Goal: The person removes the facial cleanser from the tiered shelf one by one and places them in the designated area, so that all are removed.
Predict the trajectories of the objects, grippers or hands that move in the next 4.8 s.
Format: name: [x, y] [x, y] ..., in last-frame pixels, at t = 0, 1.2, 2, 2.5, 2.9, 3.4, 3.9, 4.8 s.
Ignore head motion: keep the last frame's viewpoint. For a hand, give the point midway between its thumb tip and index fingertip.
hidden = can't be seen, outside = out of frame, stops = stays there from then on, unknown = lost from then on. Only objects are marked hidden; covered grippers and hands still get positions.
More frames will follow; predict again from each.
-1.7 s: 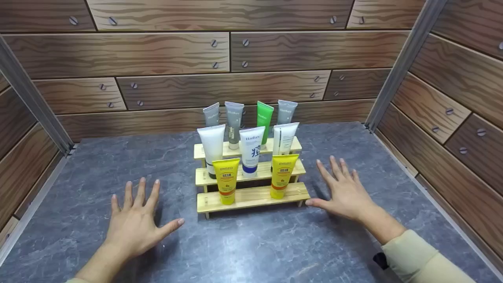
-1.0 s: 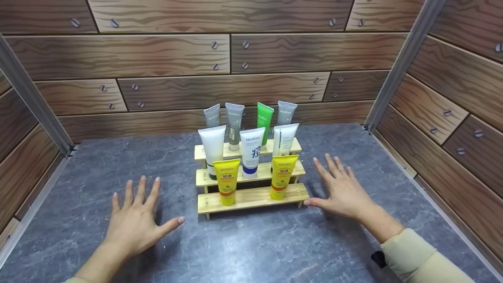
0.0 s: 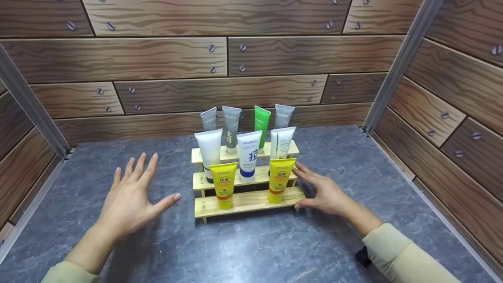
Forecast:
small gray cleanser tube with white cap: [211, 128] [211, 128] [211, 128] [208, 127] [181, 124] [160, 137] [161, 158] [170, 176]
left hand: [178, 176] [206, 112] [217, 119] [213, 117] [183, 105] [165, 120] [169, 143] [179, 161]

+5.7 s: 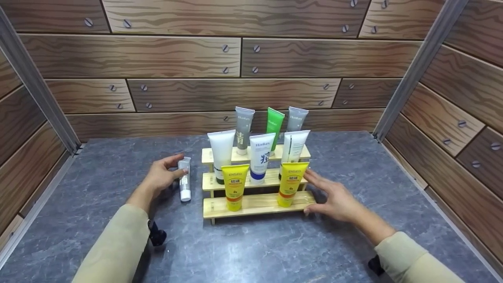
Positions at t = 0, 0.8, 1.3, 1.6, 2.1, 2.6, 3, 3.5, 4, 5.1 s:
left hand: [194, 166] [194, 170] [195, 171] [195, 172] [195, 173] [191, 171] [184, 159] [189, 131] [219, 107] [251, 112]

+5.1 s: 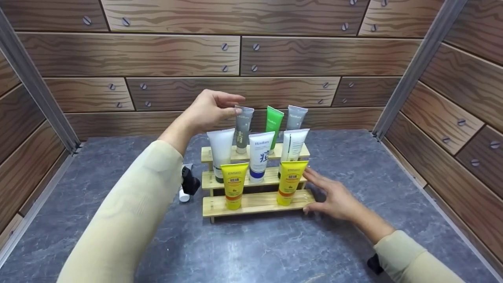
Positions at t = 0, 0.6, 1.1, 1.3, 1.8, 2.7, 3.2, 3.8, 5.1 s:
small gray cleanser tube with white cap: [243, 130] [243, 130] [242, 130] [242, 130] [240, 131] [214, 111] [185, 107] [164, 111] [153, 152]
left hand: [251, 111] [251, 114] [251, 120] [250, 121] [248, 119] [222, 101] [192, 95] [171, 94] [162, 134]

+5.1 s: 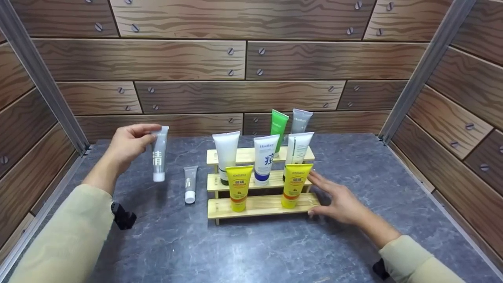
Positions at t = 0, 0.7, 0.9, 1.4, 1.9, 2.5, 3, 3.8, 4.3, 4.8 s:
small gray cleanser tube with white cap: [160, 154] [163, 171] [167, 175] [170, 181] [173, 182] [174, 182] [175, 183] stops
left hand: [168, 136] [172, 154] [175, 157] [180, 163] [184, 169] [186, 170] [186, 171] [187, 175] stops

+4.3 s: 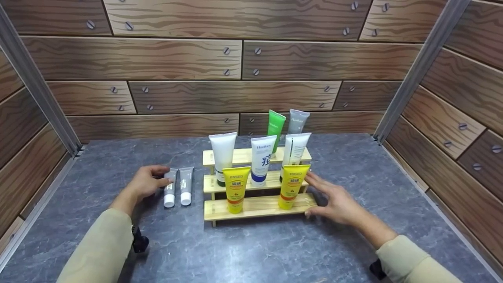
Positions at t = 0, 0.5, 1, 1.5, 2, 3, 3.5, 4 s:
left hand: [182, 178] [181, 178] [178, 178] [173, 176] [163, 166] [192, 129] [238, 112] [274, 109]

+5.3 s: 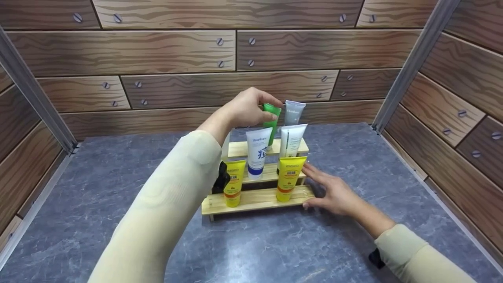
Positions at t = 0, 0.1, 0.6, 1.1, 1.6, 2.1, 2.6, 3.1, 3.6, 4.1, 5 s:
green cleanser tube with white cap: [270, 125] [269, 125] [267, 125] [263, 113] [243, 98] [222, 81] [194, 80] [173, 89] [157, 104] [147, 123] [136, 163]
left hand: [286, 117] [284, 117] [281, 115] [275, 100] [252, 84] [228, 65] [199, 62] [178, 71] [161, 86] [152, 104] [145, 143]

